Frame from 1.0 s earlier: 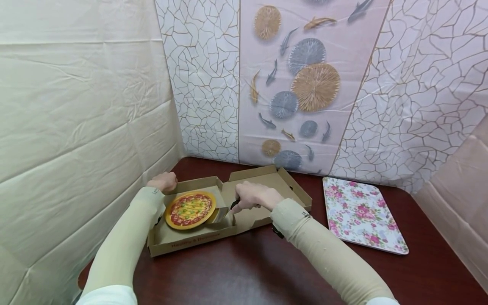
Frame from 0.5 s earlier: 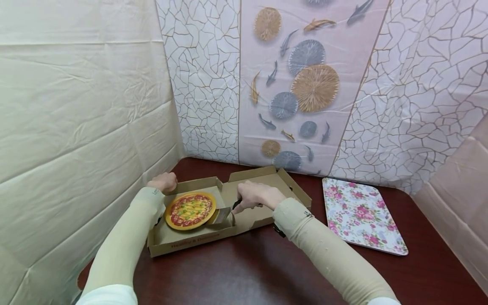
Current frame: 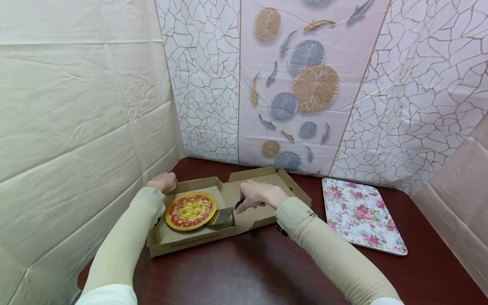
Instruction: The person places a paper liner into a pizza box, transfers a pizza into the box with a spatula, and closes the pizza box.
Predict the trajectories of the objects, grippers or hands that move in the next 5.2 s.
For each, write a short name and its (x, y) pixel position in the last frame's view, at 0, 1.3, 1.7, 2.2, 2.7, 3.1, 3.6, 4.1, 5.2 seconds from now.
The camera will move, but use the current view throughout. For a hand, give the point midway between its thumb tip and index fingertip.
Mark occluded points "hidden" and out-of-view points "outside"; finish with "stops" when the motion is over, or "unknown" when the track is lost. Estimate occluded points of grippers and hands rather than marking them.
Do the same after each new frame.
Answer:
metal spatula with black handle: (236, 207) (246, 205) (249, 204) (250, 200) (256, 198) (264, 196) (272, 194) (281, 193) (302, 193)
right hand: (248, 211) (258, 209) (261, 208) (260, 205) (265, 202) (274, 201) (283, 201) (288, 197) (308, 200)

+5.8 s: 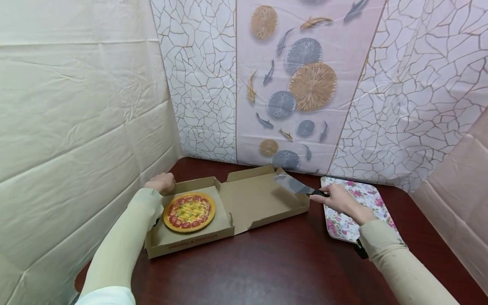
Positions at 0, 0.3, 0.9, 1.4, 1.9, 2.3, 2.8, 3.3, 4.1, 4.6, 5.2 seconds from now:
metal spatula with black handle: (312, 191) (318, 191) (332, 194) (343, 196) (352, 201) (356, 205) (360, 210) (361, 214) (362, 218) stops
right hand: (319, 199) (325, 199) (335, 195) (346, 199) (356, 207) (359, 211) (364, 214) (367, 221) (371, 226) stops

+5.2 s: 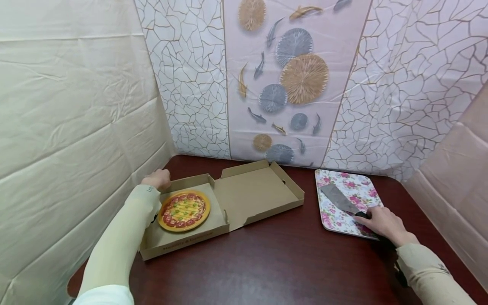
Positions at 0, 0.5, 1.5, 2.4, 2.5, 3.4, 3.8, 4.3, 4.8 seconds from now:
metal spatula with black handle: (356, 213) (359, 215) (367, 217) stops
round pizza: (184, 210) (184, 210) (184, 210) (184, 210) (184, 210) (185, 213) (194, 218) (207, 221) (213, 222)
cardboard pizza box: (220, 206) (220, 206) (220, 206) (225, 207) (226, 207) (229, 205) (231, 205) (236, 204) (242, 200)
left hand: (174, 184) (189, 172) (230, 170) (237, 169) (237, 169) (235, 164) stops
right hand: (365, 221) (360, 201) (312, 199) (302, 204) (301, 204) (306, 192) (308, 184) (311, 173) (309, 163)

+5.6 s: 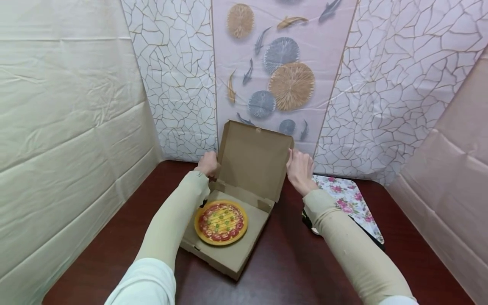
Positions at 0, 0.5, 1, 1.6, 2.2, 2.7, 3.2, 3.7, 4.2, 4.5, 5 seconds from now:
round pizza: (221, 223) (234, 218) (238, 215) (242, 213) stops
cardboard pizza box: (238, 198) (244, 194) (245, 192) (247, 190) stops
right hand: (295, 155) (295, 154) (296, 153) (296, 154) (294, 151) (294, 153) (293, 153) (294, 150) (289, 166) (287, 174) (288, 169)

